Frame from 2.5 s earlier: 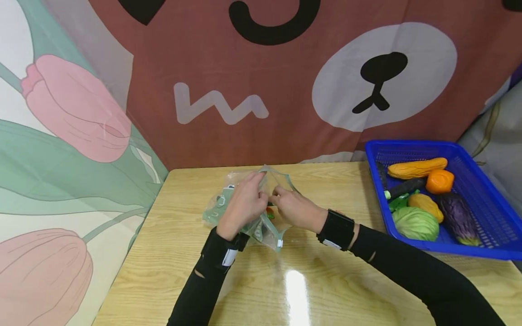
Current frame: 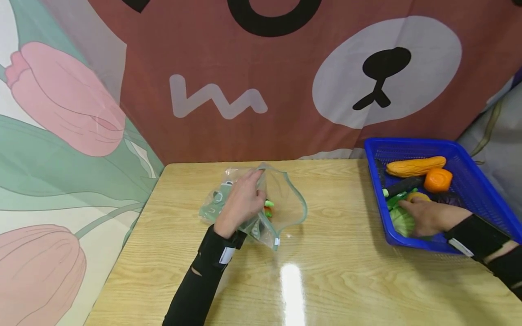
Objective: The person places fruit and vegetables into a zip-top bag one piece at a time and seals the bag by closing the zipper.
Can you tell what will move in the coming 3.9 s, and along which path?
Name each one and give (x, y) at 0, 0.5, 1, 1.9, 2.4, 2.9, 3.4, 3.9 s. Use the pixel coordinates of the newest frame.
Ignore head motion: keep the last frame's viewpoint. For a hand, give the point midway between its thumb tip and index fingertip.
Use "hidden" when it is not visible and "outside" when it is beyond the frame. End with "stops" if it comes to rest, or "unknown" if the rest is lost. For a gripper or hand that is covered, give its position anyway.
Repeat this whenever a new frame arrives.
green cabbage: (405, 220) (405, 221) (401, 213) (393, 197) (335, 201) (289, 212) (282, 203) (276, 210)

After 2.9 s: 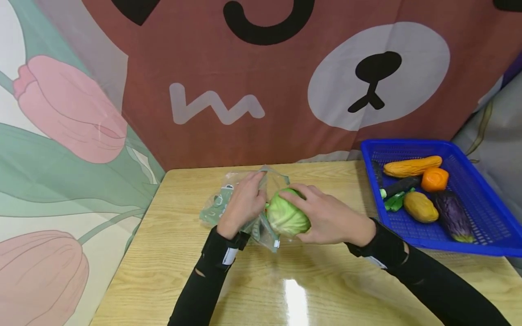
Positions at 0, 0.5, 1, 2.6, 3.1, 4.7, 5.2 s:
green cabbage: (287, 213) (280, 204) (275, 211) hidden hidden hidden hidden
right hand: (291, 215) (283, 205) (273, 213) (261, 211) (288, 202) unknown

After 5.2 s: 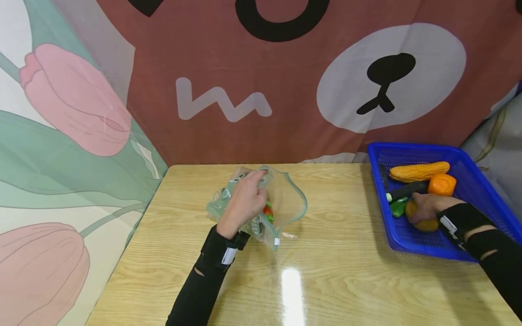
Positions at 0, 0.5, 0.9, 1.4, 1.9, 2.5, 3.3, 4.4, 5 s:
yellow-brown potato: hidden (418, 205) (405, 200) (375, 202) (348, 200) (310, 198) (279, 199) hidden hidden

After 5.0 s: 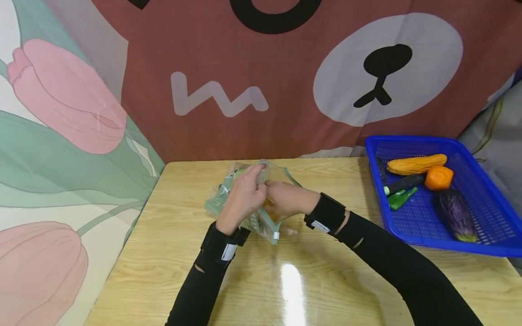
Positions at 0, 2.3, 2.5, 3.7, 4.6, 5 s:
orange fruit: (439, 177) hidden hidden (432, 182) (394, 159) (375, 163)

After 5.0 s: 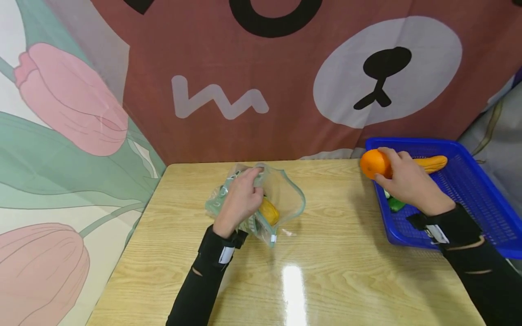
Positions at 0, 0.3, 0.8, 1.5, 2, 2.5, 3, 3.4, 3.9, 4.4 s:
orange fruit: (375, 165) (339, 177) (307, 190) (273, 199) (264, 203) hidden hidden hidden (258, 185) (258, 185)
left hand: (263, 177) (265, 177) (265, 177) (265, 177) (263, 175) (262, 173) (259, 171) (253, 170) (257, 172) (258, 173)
right hand: (380, 162) (344, 176) (310, 191) (272, 201) (259, 200) (258, 195) (255, 204) (257, 201) (335, 170) (397, 164)

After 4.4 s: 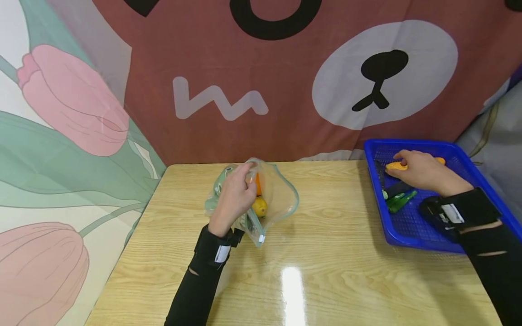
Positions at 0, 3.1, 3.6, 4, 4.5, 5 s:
green chili peppers: (400, 201) hidden hidden (407, 214) (404, 185) (350, 178)

